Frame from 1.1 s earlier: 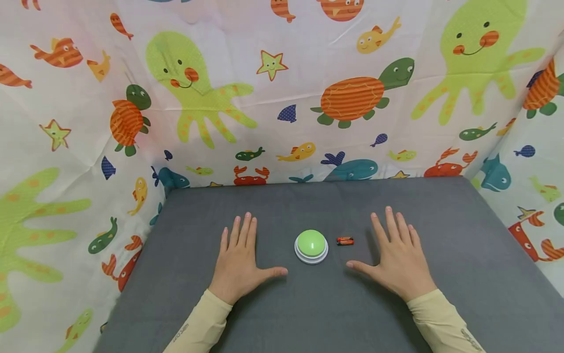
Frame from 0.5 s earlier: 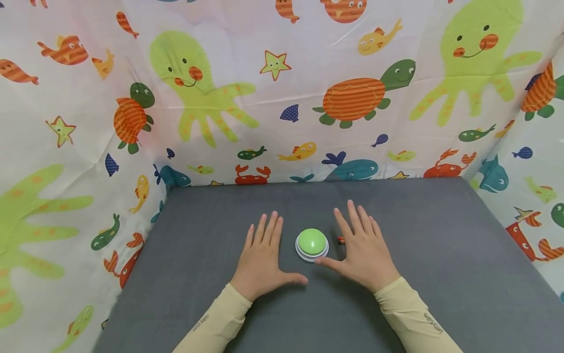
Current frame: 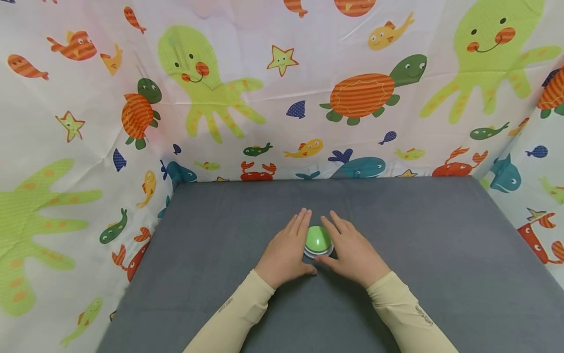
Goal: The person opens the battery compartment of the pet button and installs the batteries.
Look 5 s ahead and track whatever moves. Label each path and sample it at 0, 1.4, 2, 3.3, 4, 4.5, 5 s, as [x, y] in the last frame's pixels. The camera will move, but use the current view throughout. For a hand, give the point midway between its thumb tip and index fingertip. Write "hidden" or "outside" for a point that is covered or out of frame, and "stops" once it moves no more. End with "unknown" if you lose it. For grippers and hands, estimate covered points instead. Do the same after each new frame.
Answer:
right hand: [321, 236] [318, 238] [323, 234] [322, 250] [319, 255] stops

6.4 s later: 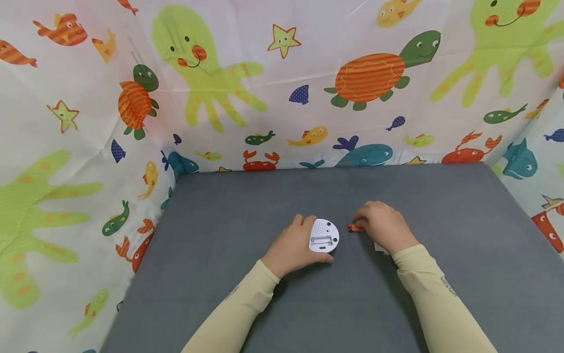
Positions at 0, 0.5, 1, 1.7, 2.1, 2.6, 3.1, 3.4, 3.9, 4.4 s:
orange and black battery: [355, 227] [350, 224] [323, 238] stops
orange and black battery: [356, 230] [356, 230] [356, 230] [356, 230] [356, 230] [356, 230] [354, 233] [336, 230] [316, 240] [321, 237]
right hand: [357, 222] [354, 224] [329, 236] [330, 232] [331, 230] [351, 223] [355, 232] [338, 230] [314, 240] [315, 236]

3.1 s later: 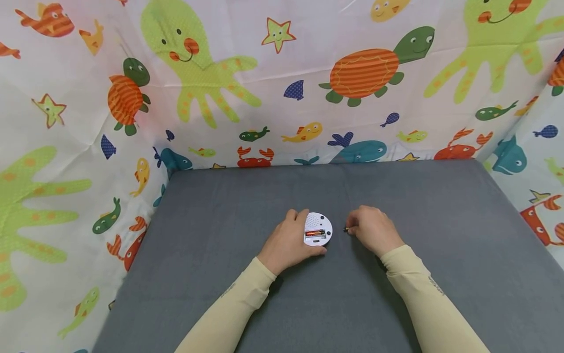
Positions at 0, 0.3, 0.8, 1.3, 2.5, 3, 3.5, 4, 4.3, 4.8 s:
white battery cover: [379, 244] [379, 244] [379, 244] [379, 244] hidden [379, 244] [362, 236] [313, 233] stops
orange and black battery: [349, 229] [331, 226] [311, 236] [316, 233] [315, 236] [315, 236] [315, 236] hidden hidden hidden
right hand: [349, 229] [333, 226] [309, 237] [310, 232] [337, 221] [383, 249] [369, 242] [323, 239] [321, 238] [319, 232]

